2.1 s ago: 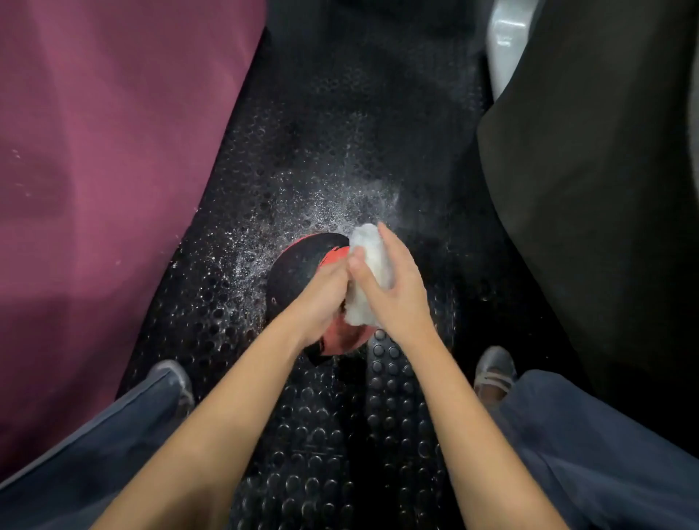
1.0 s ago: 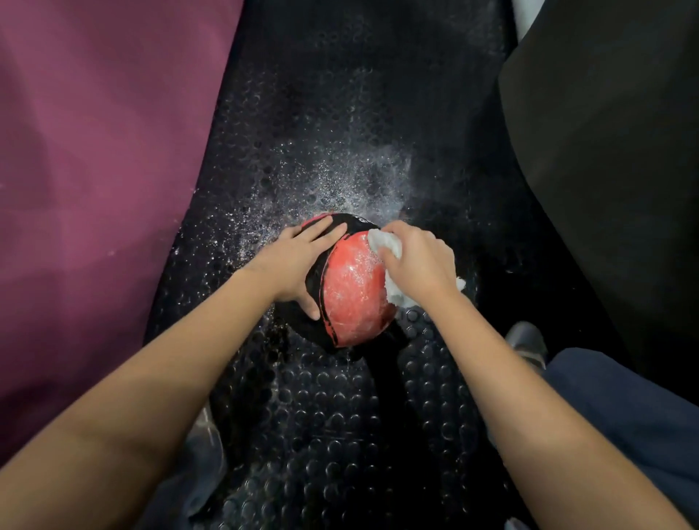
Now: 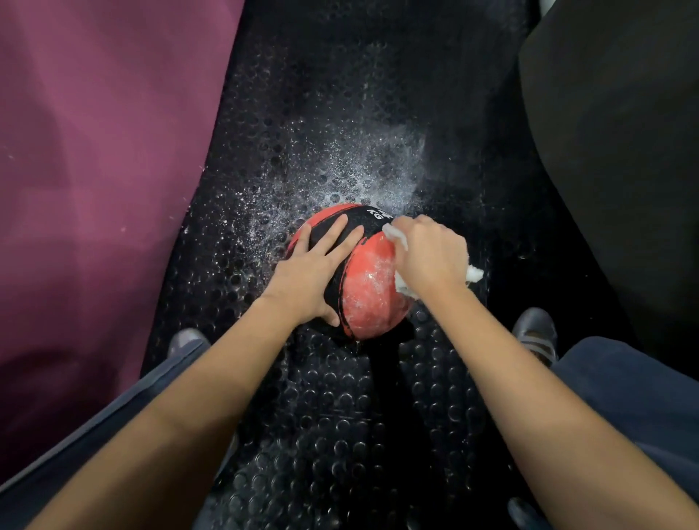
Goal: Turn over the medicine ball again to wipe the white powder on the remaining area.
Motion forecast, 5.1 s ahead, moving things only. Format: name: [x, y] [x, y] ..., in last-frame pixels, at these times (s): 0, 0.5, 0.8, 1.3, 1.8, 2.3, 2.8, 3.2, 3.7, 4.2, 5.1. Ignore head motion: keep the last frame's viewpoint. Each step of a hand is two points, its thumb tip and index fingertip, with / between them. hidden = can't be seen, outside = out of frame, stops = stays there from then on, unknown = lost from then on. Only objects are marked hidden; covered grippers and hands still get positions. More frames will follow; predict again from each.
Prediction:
red and black medicine ball: [353, 270] [350, 272] [349, 269] [353, 267] [351, 268] [342, 279] [342, 278] [345, 278] [347, 275] [351, 267] [352, 260]
white cleaning cloth: [411, 263] [406, 264] [403, 275] [400, 272] [400, 259] [399, 274] [387, 285] [394, 269] [406, 266] [404, 260] [394, 258]
left hand: [334, 327]/[357, 224] [339, 327]/[346, 226] [350, 324]/[347, 222] [361, 318]/[354, 219] [351, 322]/[345, 222] [324, 322]/[336, 236] [321, 318]/[333, 233] [328, 321]/[343, 237] [342, 311]/[346, 233] [339, 320]/[351, 225] [360, 299]/[342, 210]
right hand: [402, 231]/[399, 223] [394, 232]/[391, 224] [387, 249]/[377, 235] [389, 263]/[382, 256] [384, 228]/[381, 221] [383, 239]/[378, 231] [368, 253]/[362, 244] [378, 236]/[376, 232] [395, 229]/[391, 228] [390, 232]/[383, 228] [382, 250]/[379, 242]

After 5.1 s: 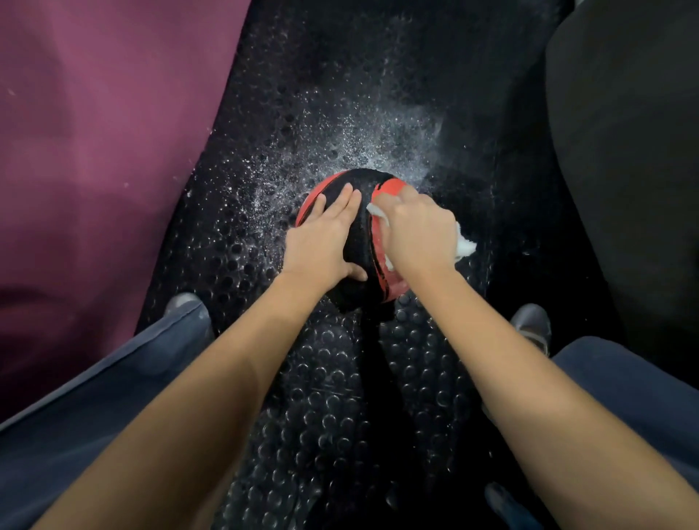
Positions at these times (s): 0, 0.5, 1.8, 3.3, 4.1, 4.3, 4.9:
red and black medicine ball: [359, 237] [359, 234] [356, 243] [339, 262] stops
white cleaning cloth: [402, 239] [402, 262] [401, 267] [380, 279] [392, 276] [380, 279] [394, 256]
left hand: [364, 278]/[354, 185] [357, 273]/[342, 182] [341, 196]/[346, 182] [307, 223]/[309, 203] [321, 230]/[322, 208] [312, 228]/[315, 207] [309, 229]/[311, 207]
right hand: [390, 230]/[388, 222] [379, 260]/[375, 248] [388, 240]/[387, 230] [357, 250]/[356, 244] [379, 239]/[379, 232] [366, 248]/[364, 240] [380, 206]/[383, 206]

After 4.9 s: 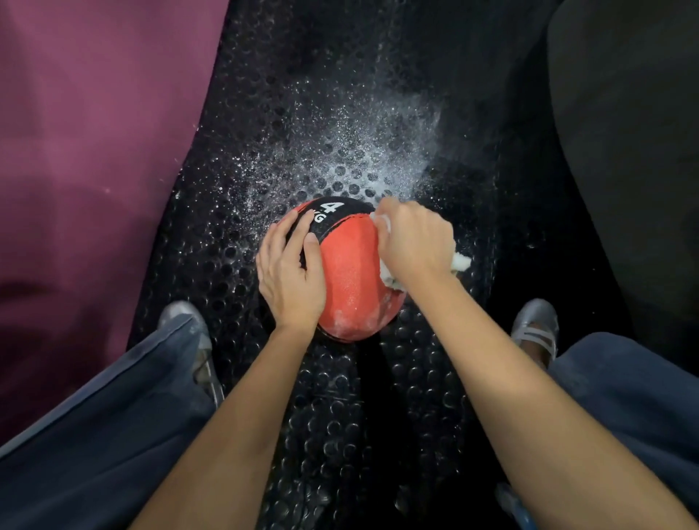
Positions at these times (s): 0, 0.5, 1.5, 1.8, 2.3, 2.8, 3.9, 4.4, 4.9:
red and black medicine ball: [340, 269] [342, 268] [345, 265] [349, 267] [346, 266] [351, 250] [354, 241] [347, 247] [334, 255]
white cleaning cloth: [398, 258] [399, 264] [406, 248] [412, 252] [403, 258] [408, 228] [412, 270] [403, 256] [386, 274]
left hand: [306, 234]/[308, 209] [319, 234]/[319, 210] [334, 240]/[338, 210] [347, 244]/[351, 215] [340, 240]/[347, 213] [343, 208]/[348, 187] [336, 203]/[347, 180] [325, 222]/[335, 196] [302, 228]/[307, 200]
right hand: [381, 205]/[384, 205] [377, 219]/[379, 219] [389, 200]/[385, 205] [392, 201]/[393, 204] [373, 212]/[376, 213] [385, 181]/[387, 184] [381, 250]/[380, 250] [391, 209]/[385, 205] [355, 251]/[353, 247]

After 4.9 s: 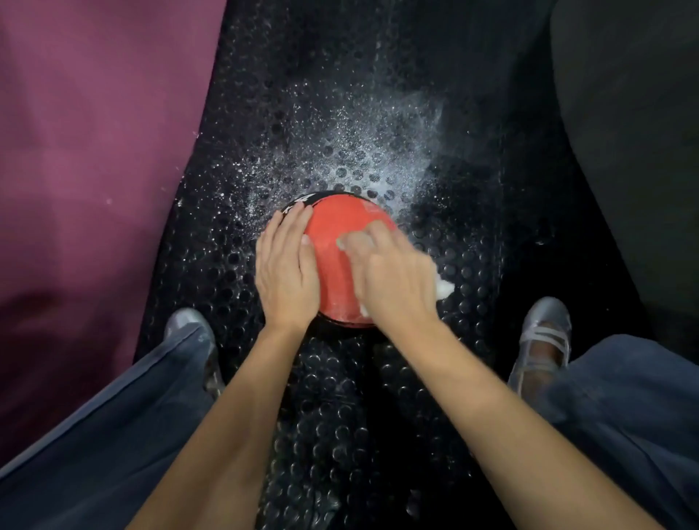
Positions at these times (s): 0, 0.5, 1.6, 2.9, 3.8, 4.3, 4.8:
red and black medicine ball: [334, 261] [333, 268] [334, 268] [353, 253] [337, 253] stops
white cleaning cloth: [388, 279] [394, 257] [375, 259] [403, 271] [395, 272] [404, 279] [395, 288]
left hand: [300, 234]/[305, 205] [301, 255]/[307, 224] [310, 252]/[315, 223] [361, 304]/[335, 186] [349, 291]/[317, 188] stops
right hand: [355, 256]/[353, 252] [374, 208]/[370, 210] [344, 209]/[343, 211] [370, 256]/[366, 246] [377, 229]/[376, 218] [383, 242]/[380, 229] [369, 266]/[361, 248]

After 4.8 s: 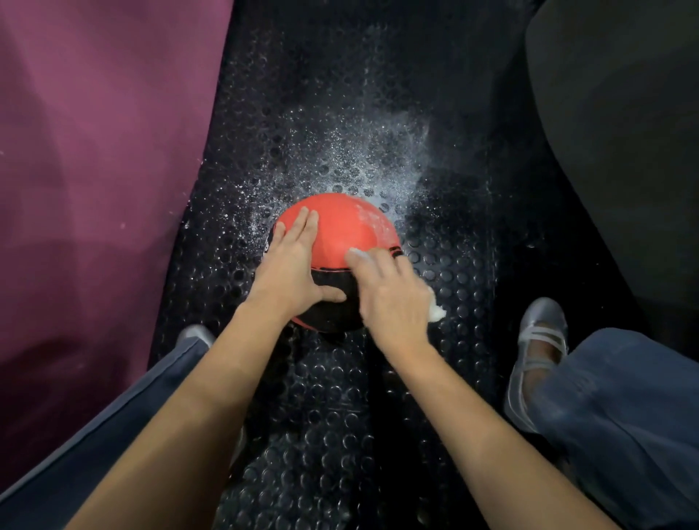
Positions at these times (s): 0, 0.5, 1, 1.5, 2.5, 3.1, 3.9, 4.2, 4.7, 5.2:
red and black medicine ball: [334, 262] [331, 261] [322, 270] [329, 276] [330, 273] [332, 278] [331, 283] [331, 283] [332, 283] [328, 293]
white cleaning cloth: [391, 292] [391, 285] [379, 274] [388, 293] [387, 278] [390, 264] [393, 281] [387, 289] [382, 268] [385, 278]
left hand: [346, 296]/[310, 204] [339, 296]/[309, 202] [330, 307]/[296, 217] [344, 317]/[312, 227] [346, 310]/[322, 221] [345, 322]/[328, 228] [345, 326]/[322, 234] [345, 327]/[320, 235] [345, 325]/[323, 233] [331, 332]/[305, 244]
right hand: [366, 272]/[357, 256] [379, 246]/[379, 240] [358, 250]/[365, 242] [362, 261]/[361, 253] [354, 258]/[353, 255] [367, 221]/[364, 213] [368, 254]/[357, 248] [355, 265]/[347, 267] [362, 226]/[356, 221] [369, 237]/[362, 231]

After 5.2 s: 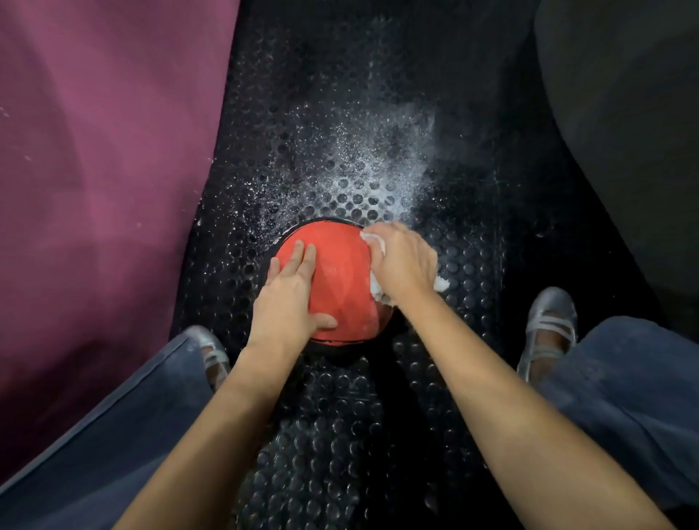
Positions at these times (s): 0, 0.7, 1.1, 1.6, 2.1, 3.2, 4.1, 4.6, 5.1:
red and black medicine ball: [332, 284] [333, 286] [333, 284] [339, 256] [338, 249] [317, 251] [318, 252] [317, 251] [321, 257]
white cleaning cloth: [388, 269] [392, 276] [390, 288] [397, 232] [384, 265] [375, 271] [377, 256] [376, 252] [383, 264]
left hand: [336, 322]/[309, 238] [336, 325]/[315, 238] [347, 319]/[328, 237] [341, 310]/[347, 211] [343, 292]/[327, 196] [318, 299]/[311, 207] [320, 297]/[314, 206] [323, 295]/[314, 206] [337, 288]/[320, 210]
right hand: [372, 229]/[365, 224] [376, 235]/[370, 234] [366, 253]/[359, 249] [376, 192]/[371, 193] [352, 251]/[349, 241] [352, 244]/[343, 232] [367, 219]/[359, 210] [365, 218]/[357, 207] [372, 228]/[365, 221]

